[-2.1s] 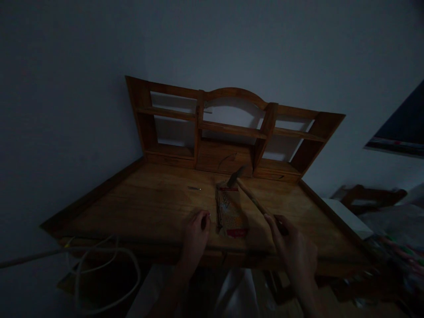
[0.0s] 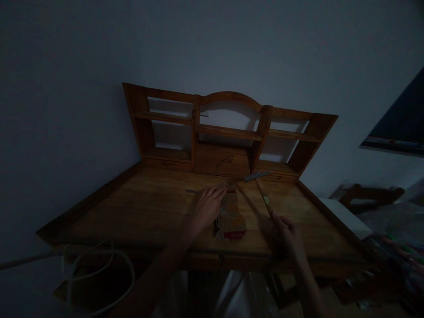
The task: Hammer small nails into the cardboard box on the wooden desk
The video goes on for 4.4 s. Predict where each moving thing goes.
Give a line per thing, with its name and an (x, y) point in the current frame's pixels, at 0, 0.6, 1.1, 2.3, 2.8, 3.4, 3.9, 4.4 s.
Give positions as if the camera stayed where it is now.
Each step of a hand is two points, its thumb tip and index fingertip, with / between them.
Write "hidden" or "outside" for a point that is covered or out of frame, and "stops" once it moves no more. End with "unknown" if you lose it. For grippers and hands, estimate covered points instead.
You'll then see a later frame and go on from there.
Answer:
small metal nail: (191, 192) (191, 192) (192, 190) (194, 191) (194, 183) (214, 205) (226, 210) (226, 210)
left hand: (219, 202)/(229, 190) (219, 201)/(229, 193) (190, 187)/(190, 187) (192, 192)/(189, 191) (197, 183)/(194, 181) (216, 206)/(213, 205) (225, 209)/(224, 209) (226, 212)/(226, 211)

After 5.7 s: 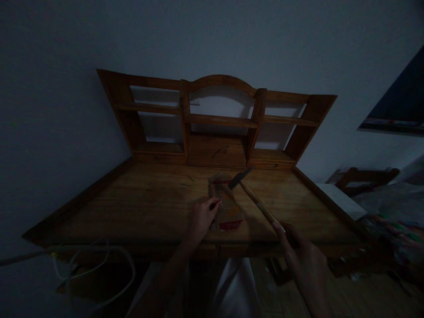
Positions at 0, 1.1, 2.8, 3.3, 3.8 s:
wooden-handled hammer: (260, 206) (249, 216) hidden hidden (285, 228)
small metal nail: hidden hidden hidden (184, 181) (192, 194)
right hand: (279, 230)/(280, 227) (271, 245)/(275, 233) unknown

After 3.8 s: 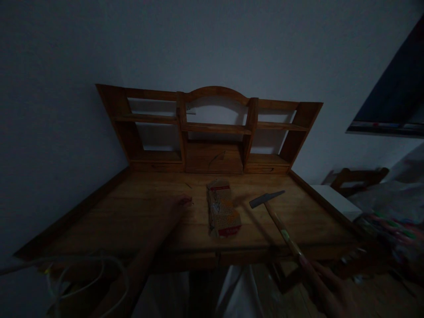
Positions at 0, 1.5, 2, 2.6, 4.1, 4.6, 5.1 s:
wooden-handled hammer: (283, 231) (248, 223) (252, 220) (248, 225) hidden hidden (280, 237)
small metal nail: (191, 201) (220, 213) (219, 211) (219, 213) hidden hidden hidden
small metal nail: (189, 185) (189, 185) (189, 185) (189, 185) (189, 185) (191, 187) (213, 211)
left hand: (193, 202)/(193, 201) (220, 213)/(221, 214) stops
right hand: (302, 260)/(298, 264) (272, 256)/(276, 243) (275, 255)/(279, 244) (274, 256)/(276, 245) unknown

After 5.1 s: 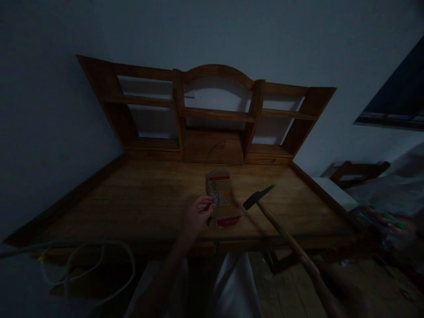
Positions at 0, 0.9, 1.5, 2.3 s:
wooden-handled hammer: (280, 229) (273, 230) (257, 218) (253, 218)
left hand: (214, 204)/(213, 202) (219, 208)/(220, 207) stops
right hand: (307, 269)/(306, 262) (301, 269)/(299, 263) (284, 257)/(288, 245) (280, 257)/(284, 240)

